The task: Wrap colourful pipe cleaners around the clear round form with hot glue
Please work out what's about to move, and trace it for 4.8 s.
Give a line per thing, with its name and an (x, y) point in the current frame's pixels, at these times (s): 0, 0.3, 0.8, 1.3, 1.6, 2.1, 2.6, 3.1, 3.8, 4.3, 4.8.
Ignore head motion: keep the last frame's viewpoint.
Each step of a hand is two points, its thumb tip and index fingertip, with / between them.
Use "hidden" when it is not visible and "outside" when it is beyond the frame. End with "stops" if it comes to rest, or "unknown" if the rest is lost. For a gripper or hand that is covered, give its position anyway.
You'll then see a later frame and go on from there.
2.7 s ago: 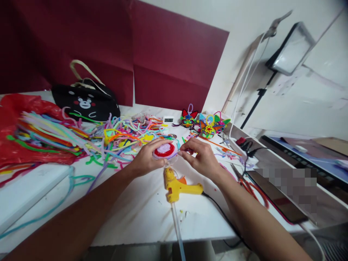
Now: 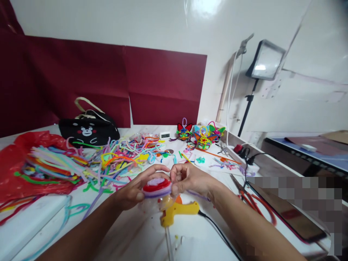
clear round form with red and lilac coils: (157, 188) (156, 188) (158, 186) (157, 181) stops
left hand: (142, 197)/(168, 170) (142, 197)/(167, 173) (145, 197)/(165, 175) (145, 191)/(161, 168) (145, 189)/(159, 166) (145, 186)/(158, 167) (145, 187)/(160, 169) (145, 187)/(160, 168) (145, 187)/(161, 170) stops
right hand: (169, 192)/(173, 182) (171, 192)/(173, 181) (171, 188)/(173, 175) (168, 183)/(171, 172) (167, 184)/(169, 171) (169, 181)/(169, 171) (170, 183)/(171, 171) (170, 183)/(171, 171) (170, 185)/(169, 172) stops

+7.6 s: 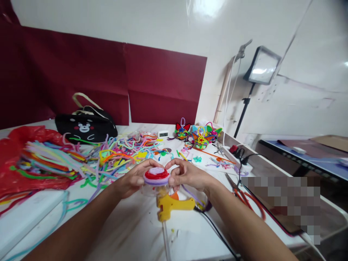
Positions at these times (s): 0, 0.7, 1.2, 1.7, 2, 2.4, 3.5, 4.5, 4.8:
clear round form with red and lilac coils: (157, 177) (157, 177) (160, 173) (160, 173) (160, 178) (162, 170) (157, 165) stops
lilac pipe cleaner: (188, 192) (187, 192) (185, 195) (182, 195) (184, 195) (186, 190) (171, 170) (174, 166) (174, 167)
left hand: (145, 185)/(160, 169) (146, 183)/(159, 168) (147, 179)/(160, 165) (147, 180)/(160, 164) (148, 181)/(161, 166) (153, 168)/(155, 161) (161, 174)/(156, 157) (162, 175)/(158, 160) (163, 176)/(161, 161)
right hand: (168, 184)/(167, 171) (170, 180)/(168, 170) (171, 174)/(169, 166) (172, 173)/(169, 165) (171, 174)/(169, 164) (172, 168)/(172, 159) (164, 176)/(173, 164) (166, 170)/(170, 168) (164, 172)/(172, 169)

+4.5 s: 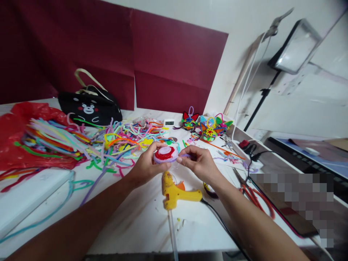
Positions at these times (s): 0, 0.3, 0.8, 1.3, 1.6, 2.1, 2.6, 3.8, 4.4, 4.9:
lilac pipe cleaner: (183, 156) (184, 157) (178, 159) (181, 158) (178, 158) stops
right hand: (176, 159)/(179, 157) (174, 161)/(180, 158) (175, 164)/(181, 158) (174, 164)/(180, 158) (173, 164)/(181, 158) (174, 165)/(181, 158) (176, 165)/(182, 159) stops

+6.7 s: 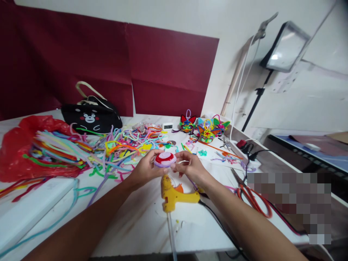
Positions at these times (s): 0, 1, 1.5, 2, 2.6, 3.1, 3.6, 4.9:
clear round form with red and lilac coils: (165, 159) (164, 162) (163, 162) (161, 160) (155, 153) (149, 150) (152, 152) (147, 147)
lilac pipe cleaner: (174, 164) (174, 164) (175, 164) (172, 165) (171, 157) (171, 155) (173, 161) (168, 153)
yellow hot glue gun: (172, 196) (172, 196) (172, 196) (172, 196) (172, 196) (172, 196) (172, 196) (191, 172)
dark purple tassel: (204, 195) (204, 195) (204, 195) (204, 195) (204, 195) (195, 182) (198, 171) hidden
left hand: (169, 170)/(165, 154) (166, 169)/(164, 156) (166, 170)/(164, 157) (163, 166)/(162, 154) (157, 158)/(156, 149) (152, 153)/(148, 147) (155, 156)/(152, 147) (149, 152)/(147, 142)
right hand: (169, 168)/(175, 158) (170, 168)/(173, 163) (168, 169)/(174, 163) (170, 169)/(176, 167) (181, 162)/(185, 165) (191, 169)/(188, 167) (208, 153)/(204, 155) (201, 182)/(192, 175)

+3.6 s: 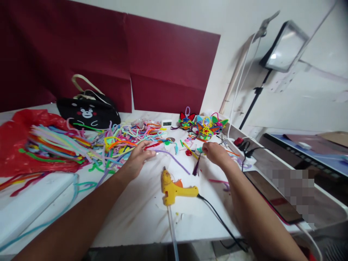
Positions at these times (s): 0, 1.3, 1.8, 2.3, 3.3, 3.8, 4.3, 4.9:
clear round form with red and lilac coils: (152, 148) (148, 143) (154, 148) (158, 151) stops
lilac pipe cleaner: (173, 157) (168, 149) (172, 159) (182, 174) (164, 159) (184, 175) (186, 179) (178, 168)
yellow hot glue gun: (171, 190) (191, 167) (194, 168) (193, 172) (189, 174) (191, 171) (190, 173) (194, 168)
left hand: (155, 152)/(152, 144) (149, 148)/(147, 139) (159, 156)/(155, 142) (162, 160)/(158, 144) stops
right hand: (206, 150)/(202, 152) (199, 177)/(191, 170) (194, 182)/(192, 182) (194, 185)/(193, 192) (191, 186)/(187, 184) (193, 183)/(190, 185) (192, 185)/(185, 182) (197, 182)/(202, 185)

